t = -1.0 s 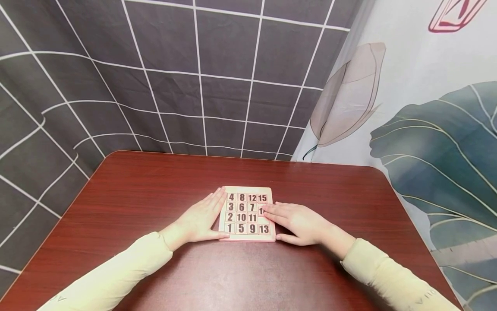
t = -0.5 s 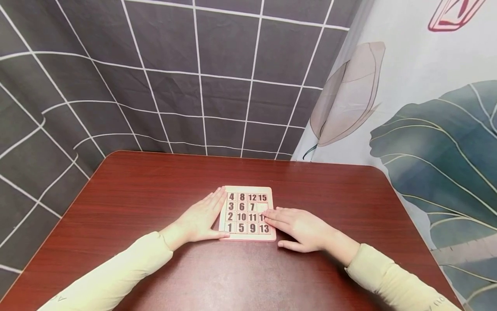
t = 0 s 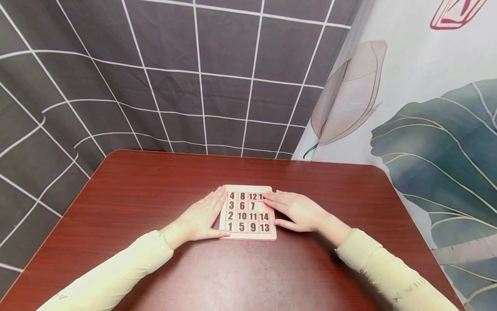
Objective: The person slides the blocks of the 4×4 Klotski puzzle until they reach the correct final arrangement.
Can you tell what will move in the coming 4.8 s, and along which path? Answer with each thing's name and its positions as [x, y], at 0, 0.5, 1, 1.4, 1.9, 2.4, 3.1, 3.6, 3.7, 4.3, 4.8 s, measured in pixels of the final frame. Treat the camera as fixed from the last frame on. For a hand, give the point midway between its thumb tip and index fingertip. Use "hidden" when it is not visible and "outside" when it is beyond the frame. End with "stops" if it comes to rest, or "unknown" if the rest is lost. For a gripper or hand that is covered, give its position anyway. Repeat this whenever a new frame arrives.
number 15 tile: [262, 197] [263, 201] [264, 207] [263, 208] [263, 208] [263, 208] hidden hidden hidden hidden hidden
number 12 tile: [252, 196] [252, 196] [252, 196] [253, 197] [256, 197] [263, 197] hidden hidden hidden hidden hidden
number 8 tile: [242, 196] [242, 196] [242, 196] [242, 196] [242, 196] [242, 196] [243, 196] [253, 196] [253, 197] hidden hidden
right hand: [272, 213] [270, 214] [271, 220] [262, 211] [262, 211] [269, 211] [249, 208] [259, 209] [259, 209] [243, 207] [245, 208]

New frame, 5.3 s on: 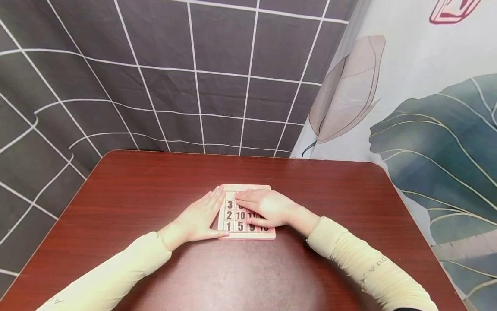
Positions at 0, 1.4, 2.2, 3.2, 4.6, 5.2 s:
number 2 tile: [229, 215] [229, 215] [230, 206] stops
number 1 tile: [228, 226] [228, 226] [228, 226] [229, 217] stops
number 5 tile: [240, 226] [240, 226] [240, 226] [240, 226] [239, 227] [229, 227]
right hand: [243, 212] [238, 226] [238, 220] [239, 229] [248, 241] [239, 240]

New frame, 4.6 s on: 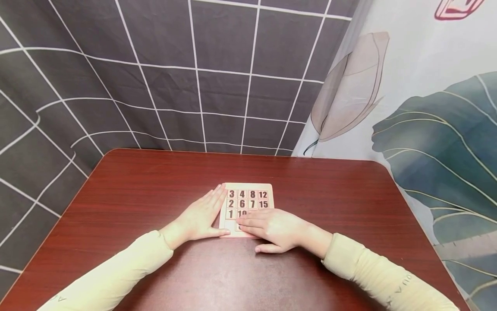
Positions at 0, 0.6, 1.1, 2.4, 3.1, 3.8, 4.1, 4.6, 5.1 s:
number 14 tile: hidden hidden hidden [264, 215] [264, 215] [263, 215] [264, 215] [264, 226] [265, 226]
number 5 tile: [241, 225] [231, 225] stops
right hand: [249, 240] [240, 238] [251, 238] [267, 242] [278, 243] [272, 235] [274, 232] [276, 243] [272, 228]

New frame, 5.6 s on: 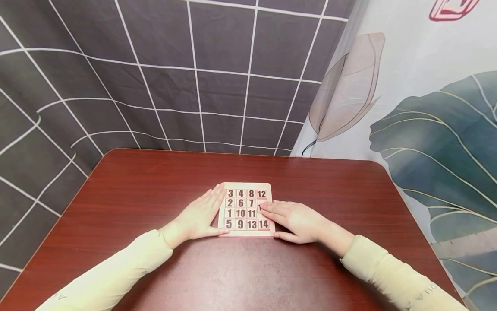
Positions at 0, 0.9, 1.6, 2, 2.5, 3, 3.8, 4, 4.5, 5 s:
number 12 tile: [262, 194] [262, 194] [262, 204] stops
number 8 tile: [252, 194] [252, 194] [252, 194] [252, 194] [255, 193] [262, 194] hidden hidden hidden hidden
number 4 tile: [241, 194] [241, 194] [241, 194] [241, 194] [241, 194] [241, 194] [247, 194] [251, 193] hidden hidden
right hand: [270, 224] [270, 209] [271, 217] [264, 208] [262, 206] [268, 206] [251, 205] [257, 205] [248, 205] [238, 205]

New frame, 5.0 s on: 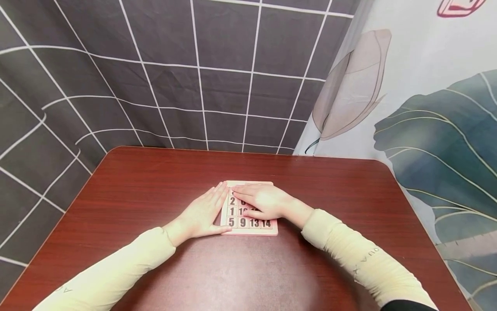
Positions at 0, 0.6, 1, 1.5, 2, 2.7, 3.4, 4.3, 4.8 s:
number 2 tile: [232, 201] [232, 201] [232, 202] [233, 192] stops
number 1 tile: [232, 212] [232, 212] [232, 212] [232, 212] [232, 212] [233, 202] stops
number 5 tile: [231, 222] [231, 222] [231, 222] [231, 222] [231, 222] [231, 222] [232, 222] [232, 212] [232, 211]
right hand: [241, 204] [251, 205] [242, 213] [241, 204] [239, 215] [240, 212] [240, 235] [242, 224] [253, 237]

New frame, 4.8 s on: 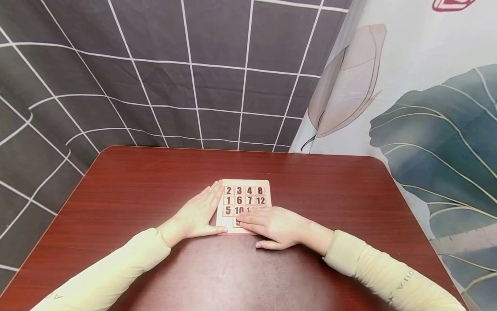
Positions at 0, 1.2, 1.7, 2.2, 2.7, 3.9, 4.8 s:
number 15 tile: hidden [261, 210] [261, 210] [261, 210] [261, 210] [261, 211] [261, 222]
number 9 tile: [238, 222] [227, 221] stops
number 13 tile: hidden [250, 222] [245, 221] [239, 221] stops
right hand: [249, 236] [261, 235] [257, 235] [252, 234] [272, 232] [269, 226] [272, 234]

